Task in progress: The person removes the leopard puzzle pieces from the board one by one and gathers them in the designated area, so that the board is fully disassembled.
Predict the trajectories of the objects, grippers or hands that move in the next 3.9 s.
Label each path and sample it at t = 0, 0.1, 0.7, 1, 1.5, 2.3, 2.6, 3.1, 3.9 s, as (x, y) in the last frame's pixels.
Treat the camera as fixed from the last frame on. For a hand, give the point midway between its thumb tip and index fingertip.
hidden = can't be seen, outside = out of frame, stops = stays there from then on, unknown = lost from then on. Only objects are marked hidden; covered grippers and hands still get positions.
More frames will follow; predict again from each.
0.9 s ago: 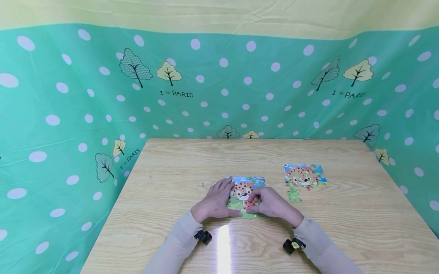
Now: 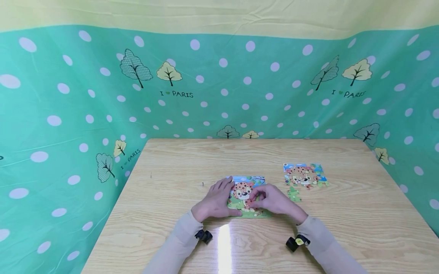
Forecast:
puzzle piece with leopard body: (250, 207) (250, 207) (252, 206) (253, 206) (260, 204) (273, 200) (277, 198) (288, 195) (310, 194)
right hand: (248, 206) (248, 205) (251, 201) (254, 199) (260, 199) (273, 196) (277, 192) (289, 189) (310, 186)

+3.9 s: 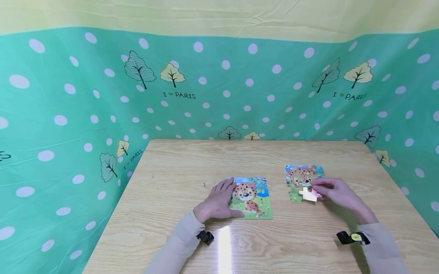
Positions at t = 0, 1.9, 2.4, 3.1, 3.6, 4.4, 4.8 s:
right hand: (311, 187) (306, 189) (291, 190) (262, 205) (259, 211) (257, 210) (258, 207)

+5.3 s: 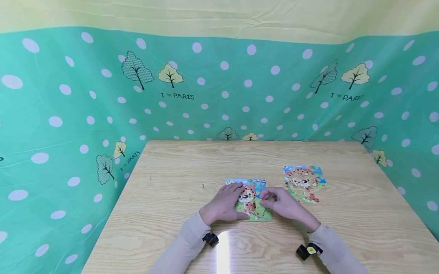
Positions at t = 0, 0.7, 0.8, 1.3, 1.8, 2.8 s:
green corner puzzle piece with leopard tail: (263, 210) (264, 207) (266, 206) (279, 203) (292, 200) hidden
right hand: (258, 204) (262, 196) (265, 195) (277, 192) (288, 189) unknown

